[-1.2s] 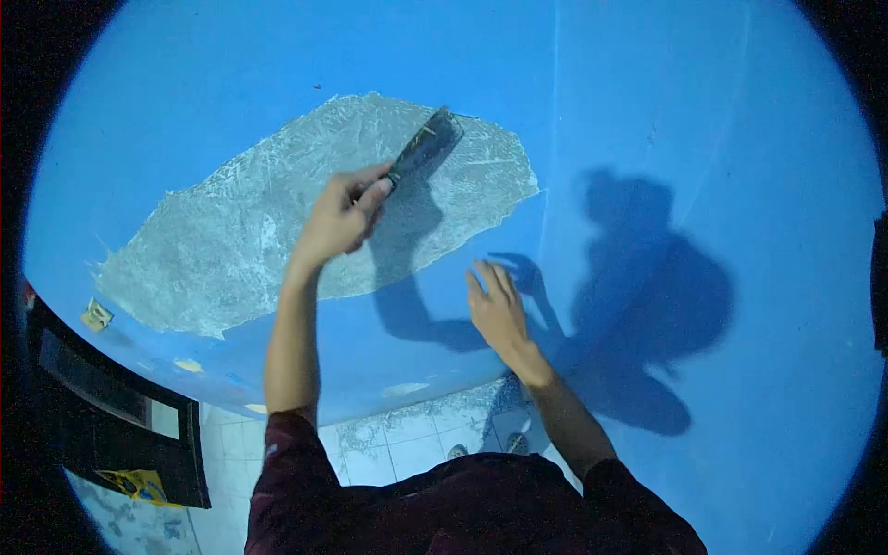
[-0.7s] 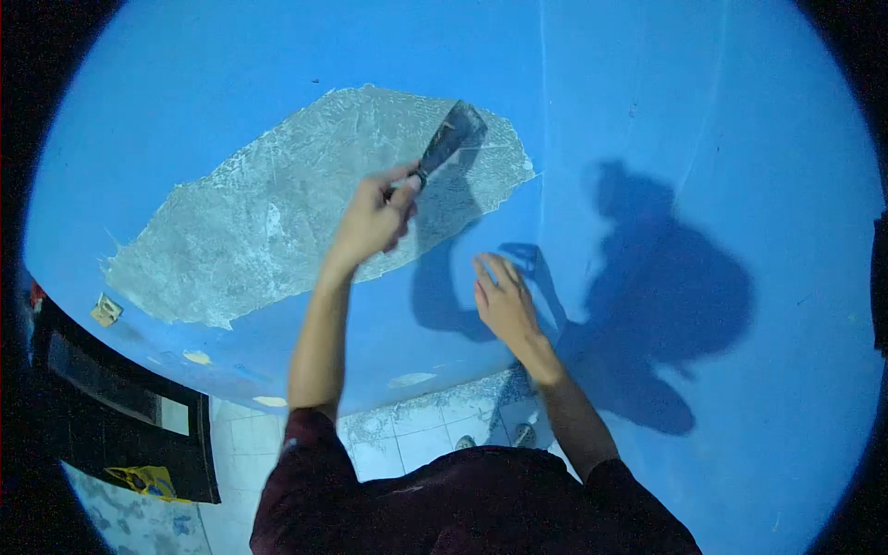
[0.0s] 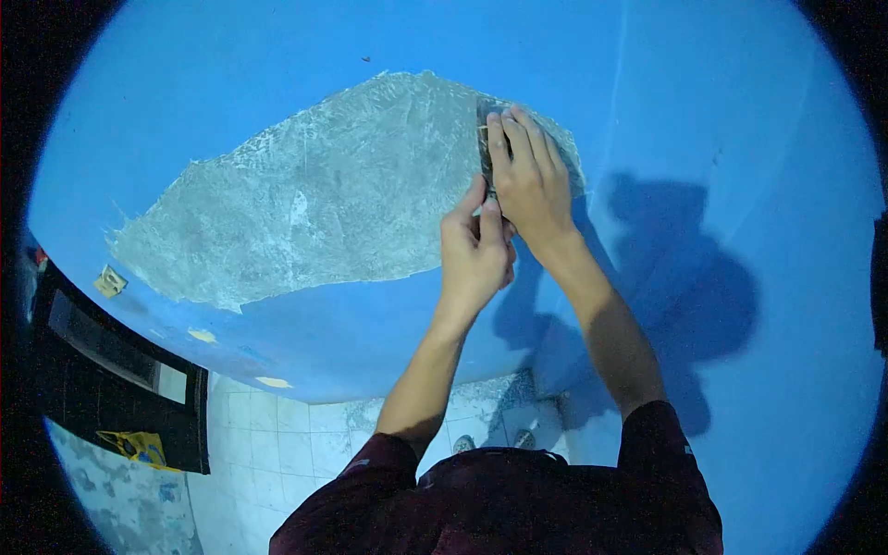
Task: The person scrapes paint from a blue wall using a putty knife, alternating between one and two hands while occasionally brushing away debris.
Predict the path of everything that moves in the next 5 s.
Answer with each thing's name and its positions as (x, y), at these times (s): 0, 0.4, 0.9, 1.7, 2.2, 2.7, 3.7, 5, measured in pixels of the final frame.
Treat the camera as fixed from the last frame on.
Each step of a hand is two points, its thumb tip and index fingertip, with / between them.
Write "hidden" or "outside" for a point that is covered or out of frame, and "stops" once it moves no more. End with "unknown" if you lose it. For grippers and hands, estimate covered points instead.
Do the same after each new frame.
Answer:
metal putty knife with black handle: (493, 173) (487, 169) (488, 165) (465, 169) (471, 162) (475, 160) (427, 148) (421, 129)
left hand: (497, 201)/(491, 173) (489, 202)/(483, 177) (489, 197)/(481, 171) (463, 208)/(467, 192) (472, 190)/(489, 209) (481, 189)/(494, 201) (412, 173)/(417, 185) (403, 154)/(402, 174)
right hand: (498, 157)/(499, 119) (497, 150)/(501, 114) (495, 148)/(498, 111) (490, 154)/(461, 172) (479, 112)/(454, 141) (481, 107)/(458, 141) (460, 185)/(433, 206) (465, 267)/(447, 285)

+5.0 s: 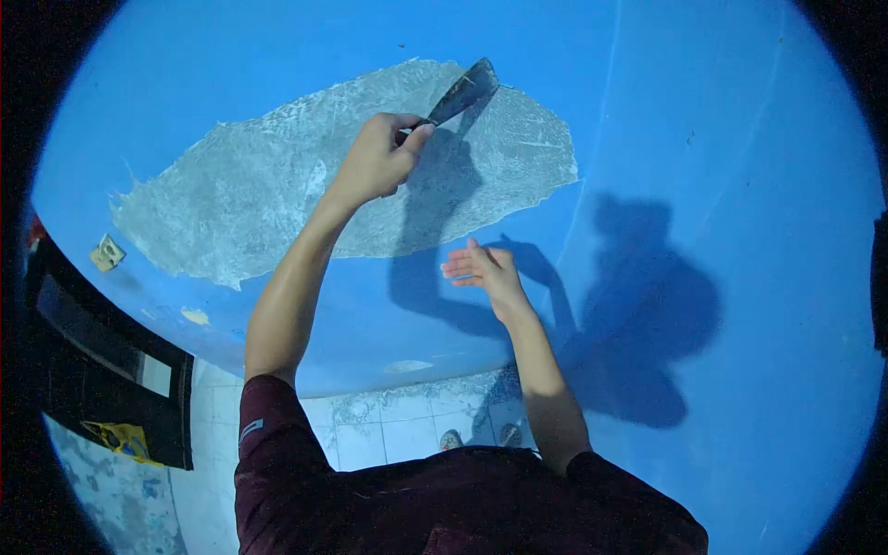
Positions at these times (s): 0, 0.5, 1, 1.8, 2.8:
metal putty knife with black handle: (444, 108) (461, 120) (457, 363) (486, 214) (503, 148)
left hand: (428, 128)/(423, 146) (447, 148)/(445, 163) (466, 378)/(472, 383) (477, 234)/(493, 229) (509, 167)/(492, 138)
right hand: (471, 237)/(452, 257) (481, 237)/(466, 241) (448, 325)/(439, 338) (496, 143)/(479, 157) (494, 88)/(486, 107)

